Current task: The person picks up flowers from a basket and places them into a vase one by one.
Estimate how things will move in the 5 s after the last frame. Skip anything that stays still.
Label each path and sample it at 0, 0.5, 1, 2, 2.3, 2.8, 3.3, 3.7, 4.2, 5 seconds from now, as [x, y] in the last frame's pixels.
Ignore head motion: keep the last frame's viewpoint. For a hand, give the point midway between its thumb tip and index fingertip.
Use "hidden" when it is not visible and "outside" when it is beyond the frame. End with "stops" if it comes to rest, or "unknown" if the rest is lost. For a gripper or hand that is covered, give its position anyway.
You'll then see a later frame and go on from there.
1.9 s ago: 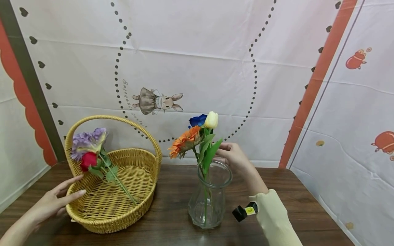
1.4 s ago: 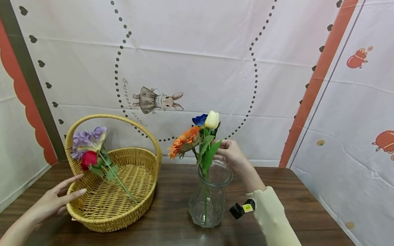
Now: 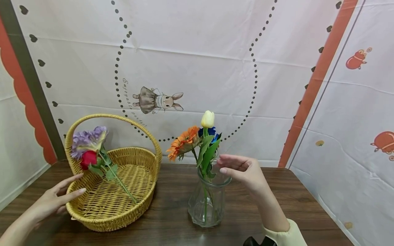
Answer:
large blue rose: hidden hidden hidden hidden hidden hidden hidden [105, 157] [104, 156] [108, 142]
right hand: [218, 165] [188, 184] [153, 189] [122, 182] [116, 182] [112, 183] [114, 191] [125, 186] [126, 185] [131, 176]

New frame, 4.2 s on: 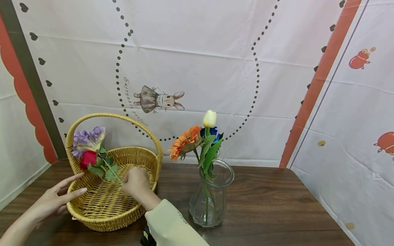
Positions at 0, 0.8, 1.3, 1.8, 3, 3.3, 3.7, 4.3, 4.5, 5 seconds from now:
large blue rose: [105, 156] [108, 141] [108, 134] [115, 131] [88, 160] [114, 152] [152, 130] [172, 115] [178, 112] [228, 76]
right hand: [127, 185] [131, 176] [137, 170] [143, 173] [164, 215] [178, 219] [187, 214] [206, 205] [211, 198] [228, 168]

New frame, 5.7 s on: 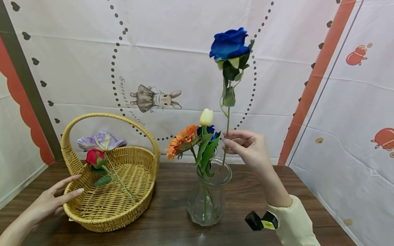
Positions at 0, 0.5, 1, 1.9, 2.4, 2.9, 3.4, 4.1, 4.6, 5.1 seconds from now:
large blue rose: [230, 51] [214, 83] [214, 124] [218, 120] [231, 135] stops
right hand: [223, 139] [215, 159] [214, 165] [217, 157] [220, 168] [218, 177] [193, 184] [155, 187] [135, 183] [124, 178]

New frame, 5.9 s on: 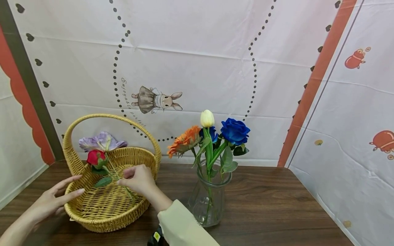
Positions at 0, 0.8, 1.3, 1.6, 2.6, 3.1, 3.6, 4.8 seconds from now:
purple flower: [103, 143] [103, 143] [103, 142] [101, 142] [96, 124] [83, 122] [87, 139] [120, 115]
right hand: [116, 180] [119, 189] [125, 187] [126, 186] [116, 172] [115, 179] [129, 193] [174, 198]

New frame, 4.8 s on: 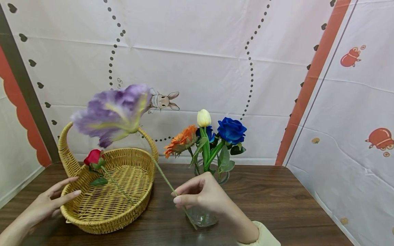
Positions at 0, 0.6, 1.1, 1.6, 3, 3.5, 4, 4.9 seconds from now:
purple flower: [114, 115] [176, 77] [211, 55] [215, 62] [221, 141] stops
right hand: [171, 199] [196, 174] [206, 154] [208, 150] [208, 168] [207, 175] [179, 183] [135, 186]

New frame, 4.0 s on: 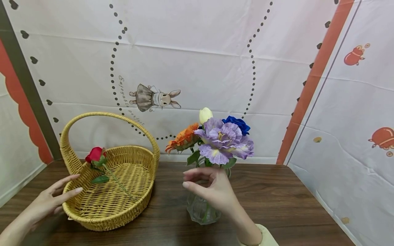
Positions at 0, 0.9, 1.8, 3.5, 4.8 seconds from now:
red rose: [95, 156] [95, 156] [95, 156] [93, 156] [71, 134]
right hand: [181, 181] [136, 185] [113, 184] [117, 190] [104, 178]

